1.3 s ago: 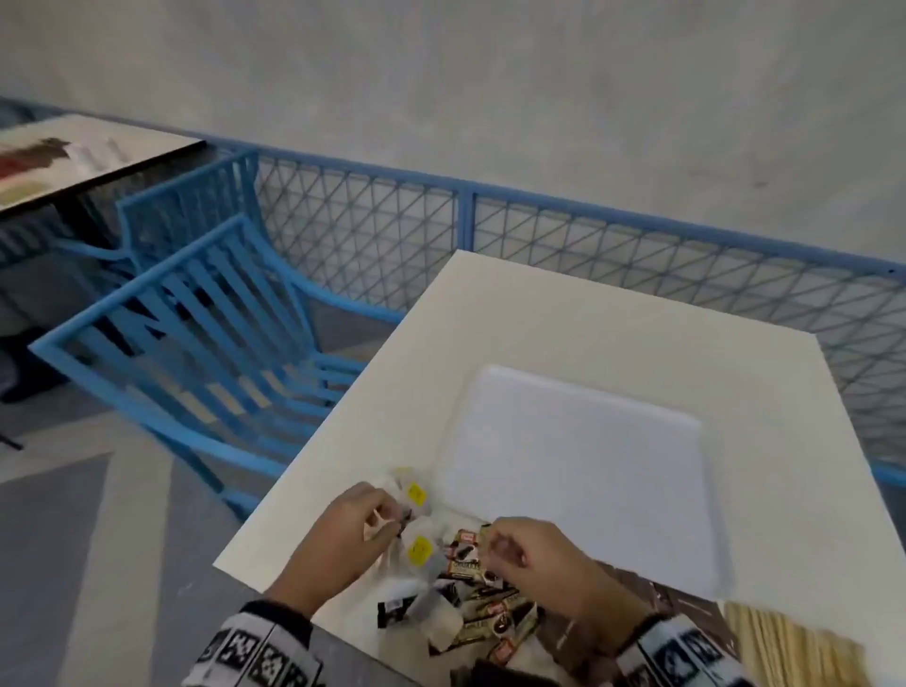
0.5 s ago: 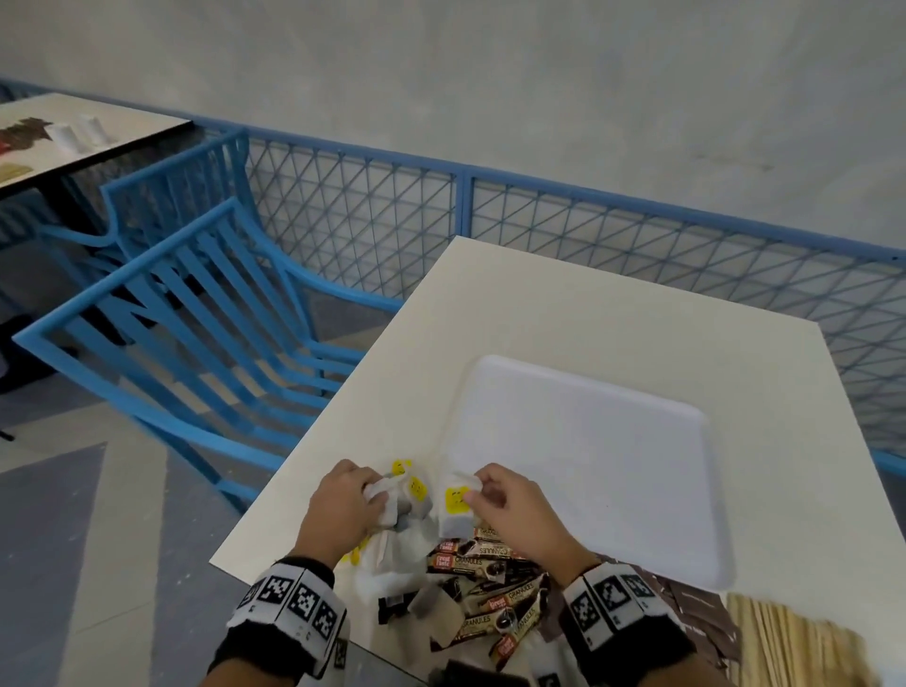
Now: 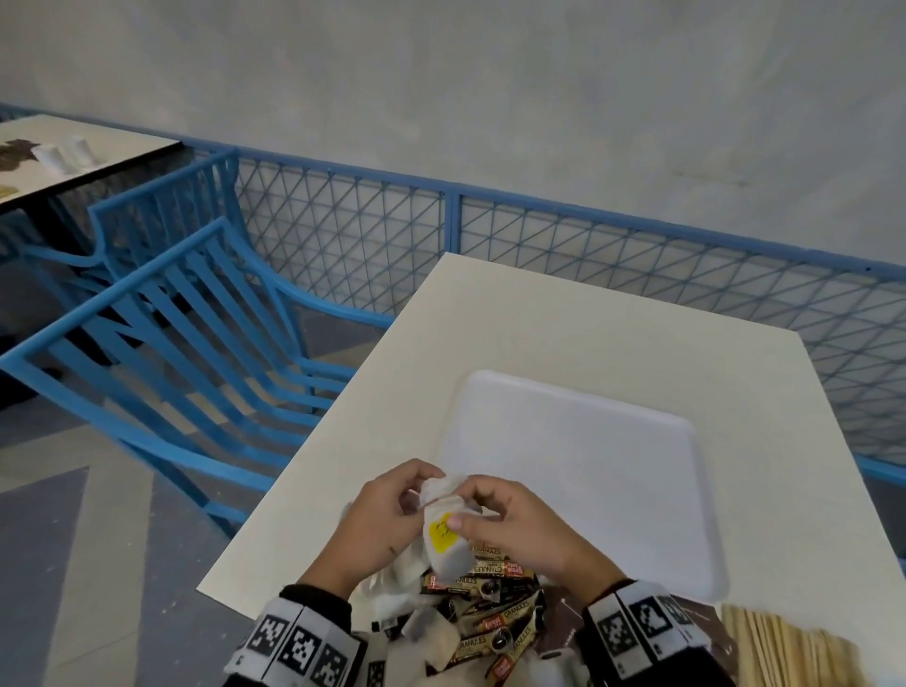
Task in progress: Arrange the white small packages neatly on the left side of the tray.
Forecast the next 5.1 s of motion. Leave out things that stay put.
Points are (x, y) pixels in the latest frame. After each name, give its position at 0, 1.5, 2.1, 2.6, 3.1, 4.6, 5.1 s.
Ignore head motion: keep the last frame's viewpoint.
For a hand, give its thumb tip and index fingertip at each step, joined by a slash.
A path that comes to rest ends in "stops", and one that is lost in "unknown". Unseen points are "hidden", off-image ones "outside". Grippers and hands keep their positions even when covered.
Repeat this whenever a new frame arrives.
bunch of white tea bags: (439, 507) (509, 506) (559, 490) (588, 486) (490, 471) (436, 422) (451, 426)
white tea bag with yellow tag: hidden hidden (598, 490) (657, 497) (619, 463) (489, 365) (489, 365)
left hand: (437, 511)/(450, 488) (506, 492)/(527, 481) (592, 481)/(598, 474) (616, 493)/(610, 468) (509, 460)/(502, 464) (447, 417)/(455, 407) (478, 410)/(468, 418)
right hand: (446, 520)/(447, 511) (536, 483)/(534, 487) (599, 494)/(602, 490) (646, 491)/(634, 487) (611, 479)/(597, 468) (485, 388)/(487, 402) (494, 422)/(493, 427)

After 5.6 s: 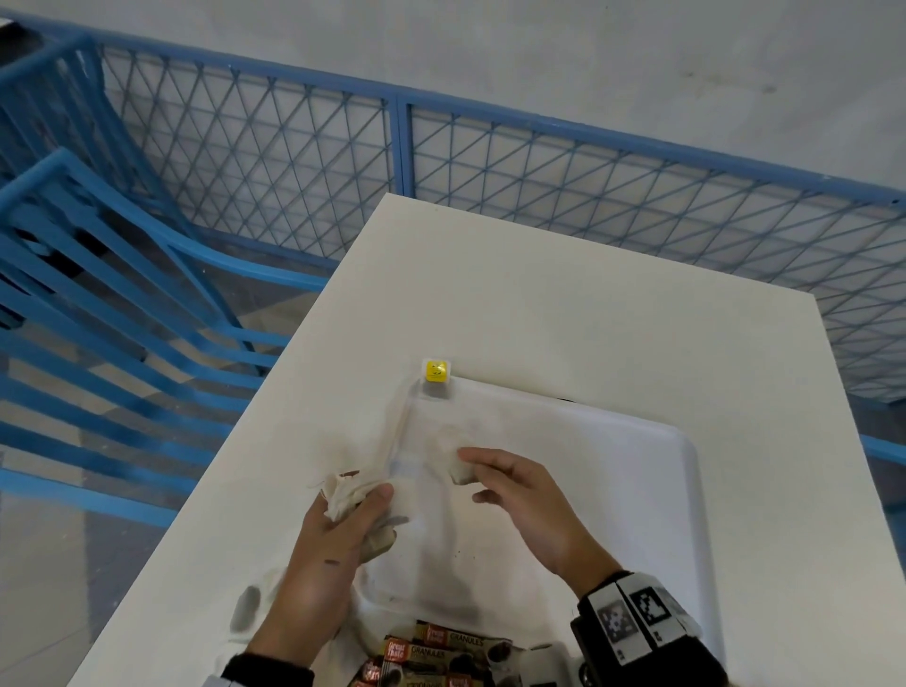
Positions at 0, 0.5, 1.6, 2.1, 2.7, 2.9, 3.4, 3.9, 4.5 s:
bunch of white tea bags: (360, 510) (342, 512) (360, 513) (354, 525) (353, 522) (335, 519) (328, 526) (335, 512) (380, 526)
white tea bag: (460, 463) (471, 386) (458, 378) stops
white tea bag: hidden hidden (396, 507) (453, 499) (402, 499) (426, 464) (428, 397) stops
left hand: (388, 487)/(389, 479) (373, 488)/(366, 484) (392, 481)/(396, 481) (391, 515)/(387, 495) (399, 520)/(391, 497) (365, 489)/(375, 502) (351, 519)/(362, 512) (354, 510)/(364, 493) (416, 535)/(400, 492)
right hand: (475, 468)/(458, 456) (476, 403)/(490, 393) (400, 498)/(409, 505) (466, 475)/(463, 475) (415, 526)/(413, 517) (430, 479)/(426, 474) (431, 415)/(440, 410) (433, 406)/(449, 411) (407, 517)/(410, 514)

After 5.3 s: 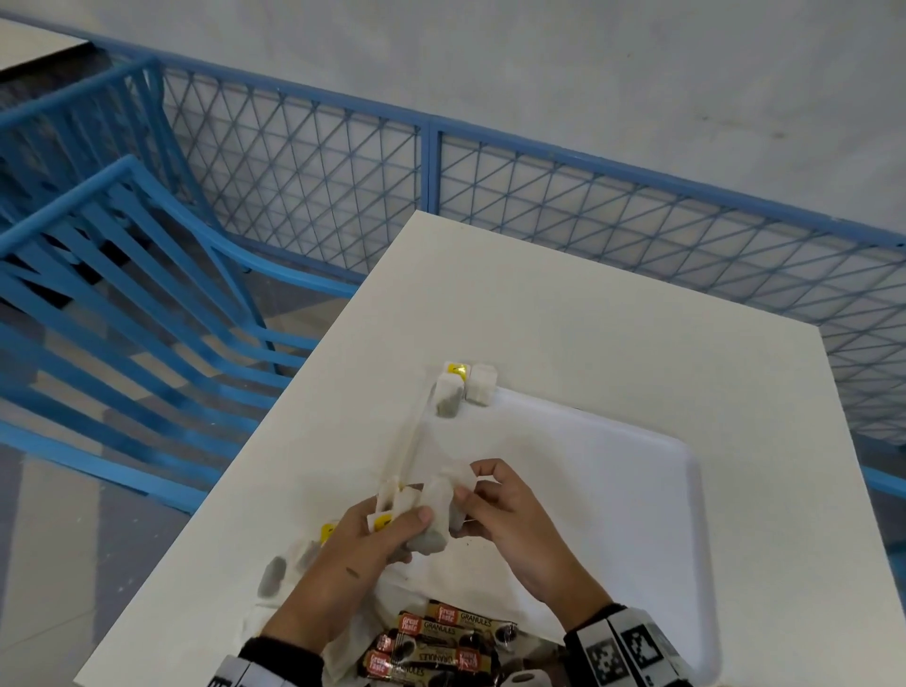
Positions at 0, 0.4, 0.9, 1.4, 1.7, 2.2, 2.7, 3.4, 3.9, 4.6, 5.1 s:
bunch of white tea bags: (408, 516) (386, 500) (359, 497) (365, 484) (364, 481) (354, 490) (352, 492) (356, 486) (366, 502) (369, 498) (378, 482)
white tea bag: (453, 493) (428, 472) (475, 401) (475, 396) stops
white tea bag: hidden hidden hidden (403, 486) (405, 481) (427, 444) (440, 406) stops
white tea bag: hidden hidden hidden hidden hidden hidden hidden (398, 485) (446, 478) (468, 411) (469, 404)
white tea bag with yellow tag: hidden hidden hidden hidden hidden hidden hidden hidden hidden (376, 501) (393, 480)
left hand: (429, 511)/(421, 495) (414, 492)/(410, 489) (382, 490)/(387, 486) (394, 473)/(403, 470) (403, 467)/(406, 464) (386, 496)/(385, 490) (375, 495)/(383, 481) (387, 479)/(386, 474) (395, 494)/(397, 489) (386, 509)/(388, 492) (405, 492)/(402, 481)
right hand: (456, 488)/(457, 479) (432, 488)/(435, 485) (479, 417)/(501, 406) (476, 402)/(492, 401) (410, 455)/(408, 466) (430, 463)/(433, 452) (439, 427)/(464, 410) (416, 429)/(411, 450) (443, 491)/(431, 486) (465, 424)/(470, 425) (406, 492)/(412, 495)

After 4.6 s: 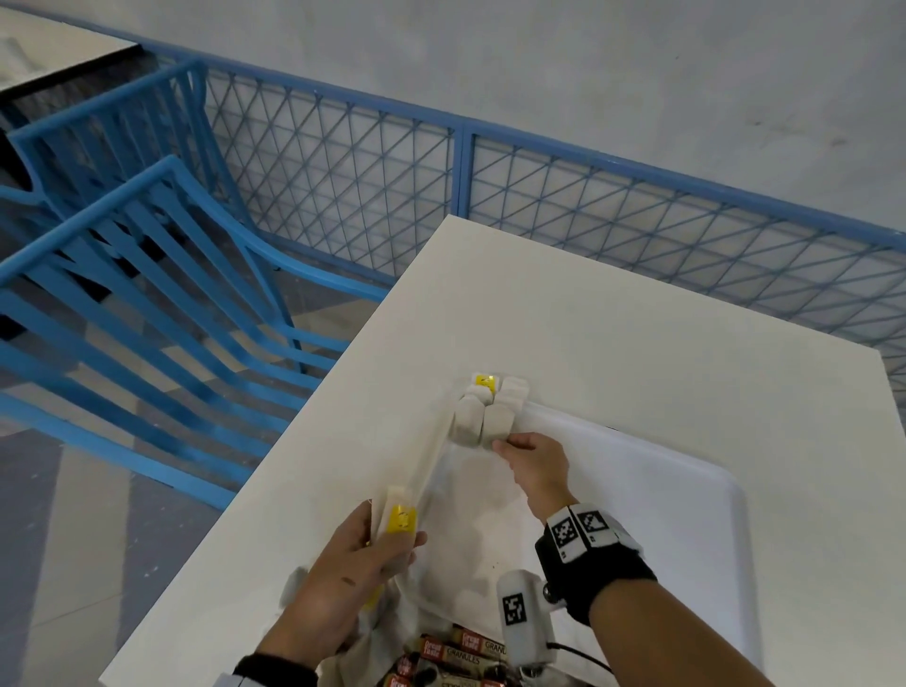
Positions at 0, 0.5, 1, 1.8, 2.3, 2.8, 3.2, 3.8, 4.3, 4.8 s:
bunch of white tea bags: (395, 516) (405, 500) hidden hidden hidden hidden hidden hidden hidden hidden
white tea bag with yellow tag: (402, 520) (421, 501) (471, 487) (470, 488) (496, 454) (498, 436) stops
white tea bag with yellow tag: hidden hidden (407, 492) (446, 494) (455, 447) (470, 436) stops
bunch of white tea bags: hidden hidden hidden hidden hidden hidden hidden (348, 618) (322, 650) (438, 620)
left hand: (412, 529)/(415, 511) (433, 513)/(430, 500) (398, 488)/(424, 491) (442, 492)/(450, 499) (446, 455)/(453, 452) (459, 439)/(457, 432) (455, 426)/(452, 425) (330, 572)/(331, 574) outside/(337, 633) (303, 656)/(318, 638)
right hand: (493, 439)/(498, 440) (434, 514)/(440, 516) (467, 508)/(480, 507) (470, 505)/(461, 496) (496, 471)/(495, 463) (492, 451)/(517, 447) (492, 451)/(518, 447) (412, 563)/(411, 566) (384, 591)/(363, 593) (435, 631)/(440, 625)

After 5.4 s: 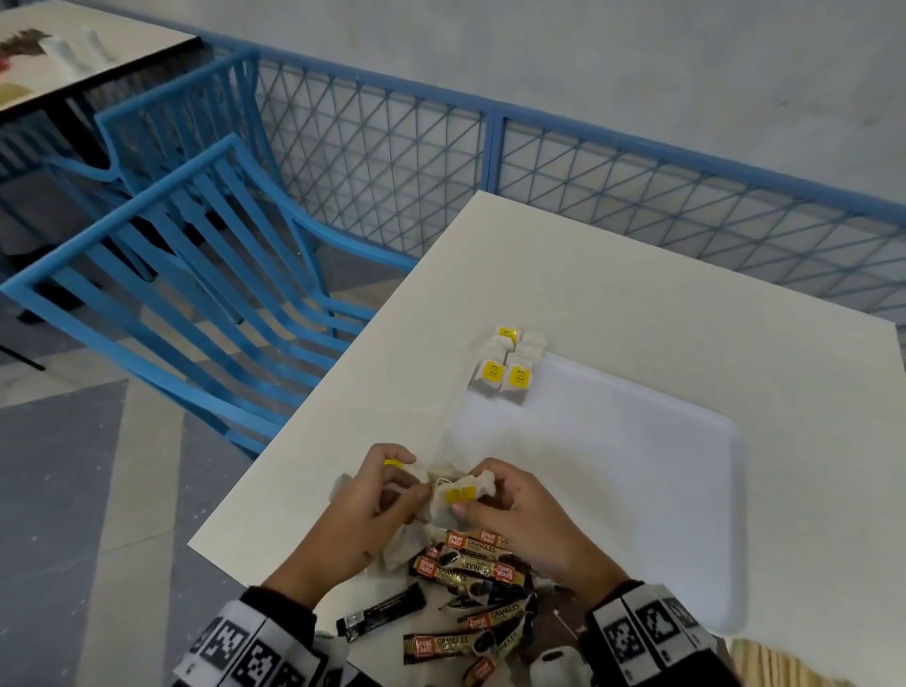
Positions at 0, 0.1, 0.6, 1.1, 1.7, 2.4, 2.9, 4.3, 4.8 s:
bunch of white tea bags: (459, 494) (476, 492) (535, 479) (516, 466) (532, 461) (504, 459) (477, 452) (440, 430) (427, 423)
white tea bag with yellow tag: hidden hidden hidden (544, 466) (555, 458) (550, 453) (530, 450) (485, 409) (487, 405)
left hand: (419, 483)/(418, 464) (411, 488)/(408, 478) (389, 546)/(393, 538) (505, 479)/(496, 457) (546, 461)/(557, 438) (547, 468)/(545, 441) (506, 445)/(513, 448) (461, 431)/(469, 431) (456, 416)/(450, 431)
right hand: (453, 507)/(460, 499) (473, 504)/(481, 499) (529, 486)/(541, 484) (534, 480)/(520, 441) (540, 466)/(532, 438) (540, 461)/(518, 453) (531, 460)/(531, 462) (496, 406)/(483, 412) (489, 416)/(507, 409)

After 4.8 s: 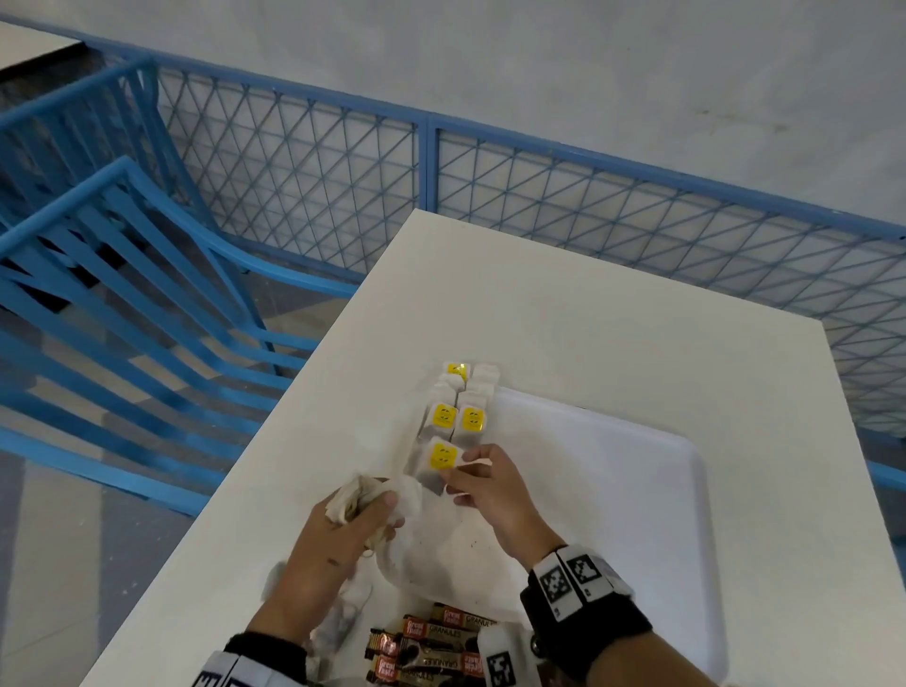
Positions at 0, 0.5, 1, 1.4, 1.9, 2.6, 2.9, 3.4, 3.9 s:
bunch of white tea bags: (368, 506) (353, 500) (377, 495) (390, 511) (380, 517) (371, 514) (377, 511) (377, 514) (371, 518)
white tea bag with yellow tag: (439, 462) (433, 440) stops
white tea bag: hidden hidden (411, 473) (441, 484) (482, 483) (460, 441) stops
white tea bag with yellow tag: hidden hidden hidden hidden hidden hidden hidden (412, 487) (450, 489)
left hand: (402, 493)/(398, 509) (367, 496)/(386, 493) (397, 488)/(406, 481) (429, 499)/(434, 488) (411, 499)/(414, 504) (378, 505)/(403, 498) (388, 508)/(415, 502) (405, 504)/(424, 491) (391, 508)/(406, 498)
right hand: (443, 474)/(462, 464) (439, 443)/(464, 426) (450, 437)/(433, 468) (445, 484)/(442, 492) (470, 485)/(472, 468) (465, 452)/(491, 423) (467, 447)/(500, 421) (420, 502)/(432, 505) (455, 501)/(465, 490)

